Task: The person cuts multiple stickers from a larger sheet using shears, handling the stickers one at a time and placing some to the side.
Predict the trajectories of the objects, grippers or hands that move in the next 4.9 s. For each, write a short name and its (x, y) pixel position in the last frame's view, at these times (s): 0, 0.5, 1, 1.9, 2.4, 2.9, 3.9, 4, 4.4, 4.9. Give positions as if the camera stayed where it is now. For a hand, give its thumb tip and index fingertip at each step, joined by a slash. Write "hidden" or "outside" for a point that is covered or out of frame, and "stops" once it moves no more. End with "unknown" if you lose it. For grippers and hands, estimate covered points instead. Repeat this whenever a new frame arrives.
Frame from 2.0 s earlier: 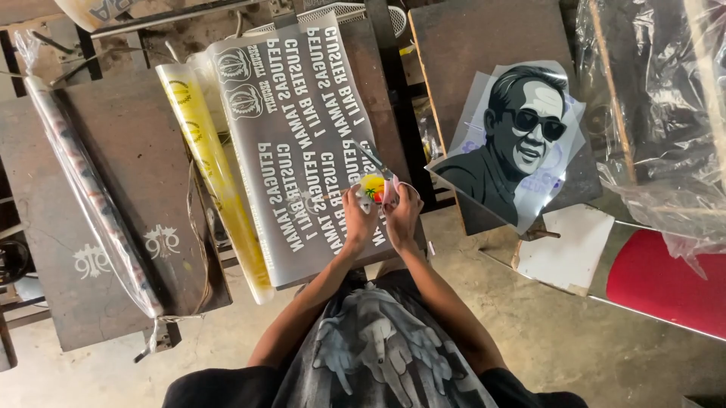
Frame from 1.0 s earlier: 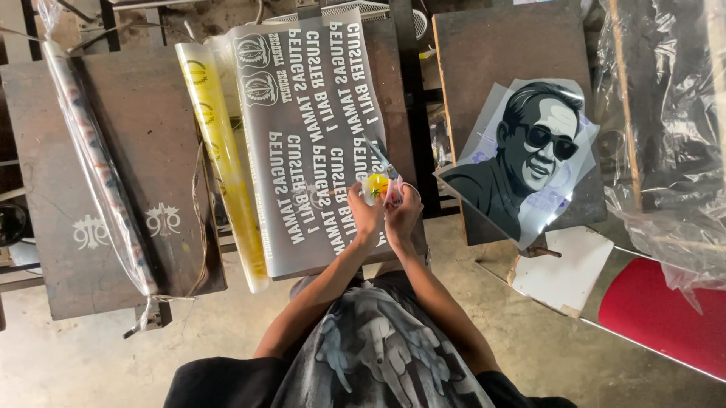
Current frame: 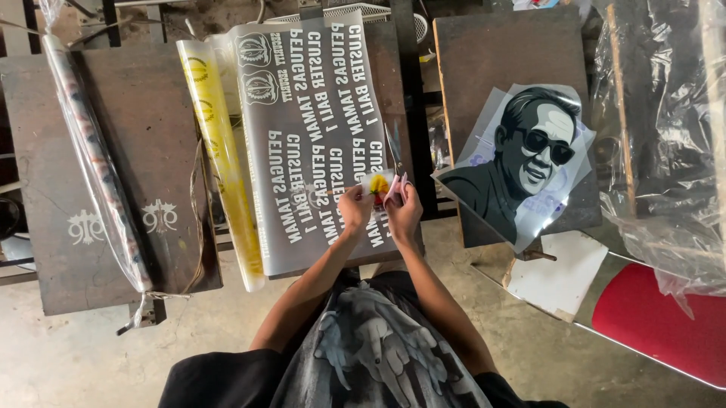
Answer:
pink-handled scissors: (396, 176) (377, 196) (358, 185) (351, 172) (345, 168) (361, 169) (392, 196) (403, 198) (402, 189) (461, 161)
small sunset palm stickers: (378, 188) (313, 191) (359, 205) (370, 209) (375, 203) (353, 198) (395, 169) (430, 139) (459, 68) (449, 71)
left hand: (369, 199)/(368, 190) (305, 199)/(299, 192) (349, 205)/(347, 191) (373, 209)/(379, 208) (374, 209)/(385, 207) (352, 199)/(361, 196) (368, 204)/(369, 181) (365, 217)/(368, 195) (371, 223)/(381, 233) (464, 82)/(467, 69)
right hand: (378, 193)/(396, 185) (370, 216)/(381, 209) (375, 204)/(375, 201) (368, 211)/(381, 197) (374, 232)/(350, 177) (360, 208)/(370, 197) (403, 179)/(405, 182) (445, 145)/(446, 149) (489, 68)/(487, 70) (490, 69)/(507, 61)

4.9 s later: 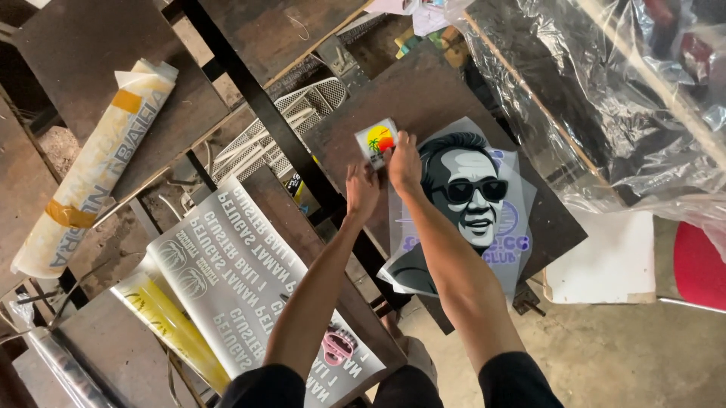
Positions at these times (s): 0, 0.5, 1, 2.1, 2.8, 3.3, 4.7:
pink-handled scissors: (332, 342) (332, 342) (332, 342) (294, 320) (318, 300) (319, 312) outside
small sunset palm stickers: (379, 142) (378, 140) (425, 100) stops
large transfer sheet with white and yellow lettering: (240, 300) (240, 300) (240, 300) (244, 283) (236, 298) (233, 299) (251, 288)
left hand: (371, 172)/(369, 160) (366, 135)/(364, 136) (329, 243)/(328, 239) (322, 350)/(297, 318) (319, 358)/(293, 327) (320, 354)/(294, 328) (328, 357)/(338, 350)
right hand: (388, 150)/(399, 137) (390, 143)/(402, 137) (360, 276)/(363, 278) (357, 274)/(375, 265) (375, 269)/(384, 265) (376, 274)/(385, 267) (354, 383)/(375, 382)

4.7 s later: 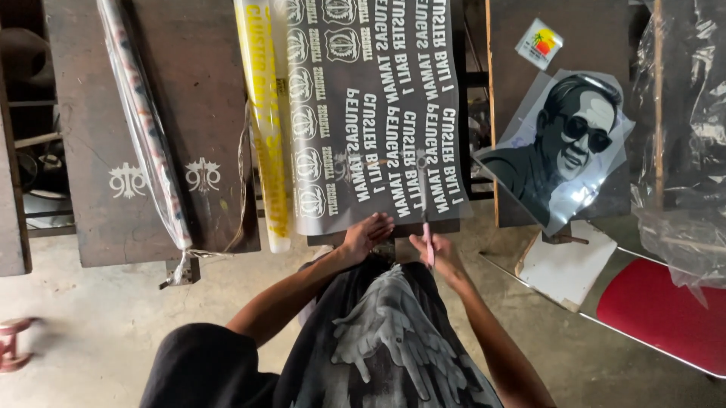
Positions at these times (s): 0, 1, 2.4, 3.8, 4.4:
pink-handled scissors: (425, 224) (408, 249) (398, 242) (395, 234) (395, 227)
large transfer sheet with white and yellow lettering: (358, 113) (361, 132) stops
right hand: (409, 240)/(422, 248) (394, 261)/(411, 286) (386, 261)/(401, 276) (377, 247)/(393, 264) (379, 239)/(395, 261)

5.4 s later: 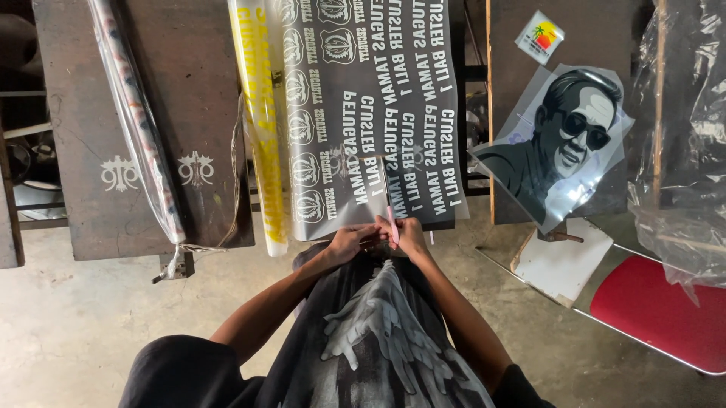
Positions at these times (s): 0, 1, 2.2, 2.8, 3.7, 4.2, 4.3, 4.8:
pink-handled scissors: (389, 209) (385, 192) (381, 190) (383, 183) (384, 181) (386, 178) (387, 174) (385, 165)
left hand: (380, 226)/(383, 224) (381, 248)/(381, 246) (372, 199)/(371, 193) (367, 193)/(366, 194) (380, 189)/(375, 192) (384, 185)/(379, 189) stops
right hand: (372, 218)/(380, 234) (368, 201)/(385, 222) (369, 208)/(380, 217) (373, 199)/(380, 212) (372, 193)/(383, 207) (373, 189)/(385, 203) (374, 185)/(387, 198) (372, 178)/(384, 193)

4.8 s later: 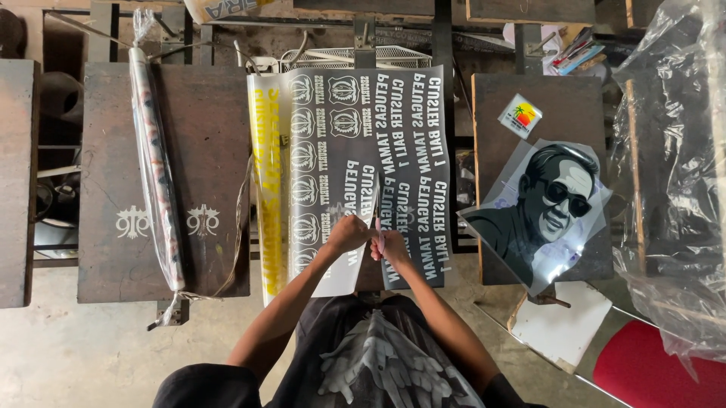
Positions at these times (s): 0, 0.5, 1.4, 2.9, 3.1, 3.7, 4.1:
pink-handled scissors: (378, 220) (379, 212) (378, 201) (382, 181) (381, 178) (379, 174) (379, 169)
left hand: (376, 232)/(368, 239) (377, 234)/(368, 239) (375, 235)/(367, 240) (374, 240)/(364, 248) (374, 241)/(366, 248) (378, 216)/(356, 210) (368, 193)/(371, 174)
right hand: (365, 231)/(376, 246) (370, 223)/(376, 237) (368, 213)/(375, 227) (369, 193)/(379, 205) (368, 190)/(378, 202) stops

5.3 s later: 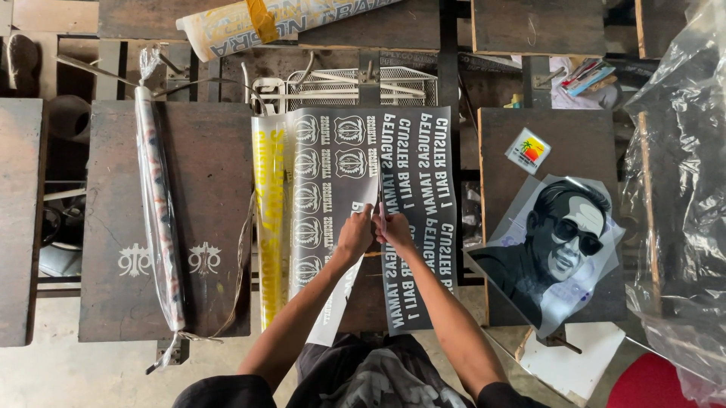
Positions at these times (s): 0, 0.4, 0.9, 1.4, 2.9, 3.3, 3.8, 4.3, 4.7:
pink-handled scissors: (381, 204) (382, 199) (381, 192) (382, 185) (381, 160) (382, 156) (383, 151) (398, 157) (463, 179)
large transfer sheet with white and yellow lettering: (343, 218) (341, 218) (340, 218) (339, 218) (332, 218) (328, 216) (325, 218) (317, 214) (325, 222)
left hand: (365, 234)/(371, 212) (362, 233)/(370, 212) (361, 234)/(369, 211) (362, 237)/(369, 213) (363, 242)/(367, 214) (362, 241)/(367, 215) (362, 241)/(366, 215) (370, 237)/(361, 206) (387, 242)/(383, 233)
right hand: (369, 215)/(377, 227) (370, 210)/(378, 222) (372, 201)/(377, 215) (369, 195)/(375, 208) (369, 171)/(377, 182) (368, 164)/(377, 177) (370, 161)/(378, 174) (387, 173)/(395, 185) (448, 197)/(459, 200)

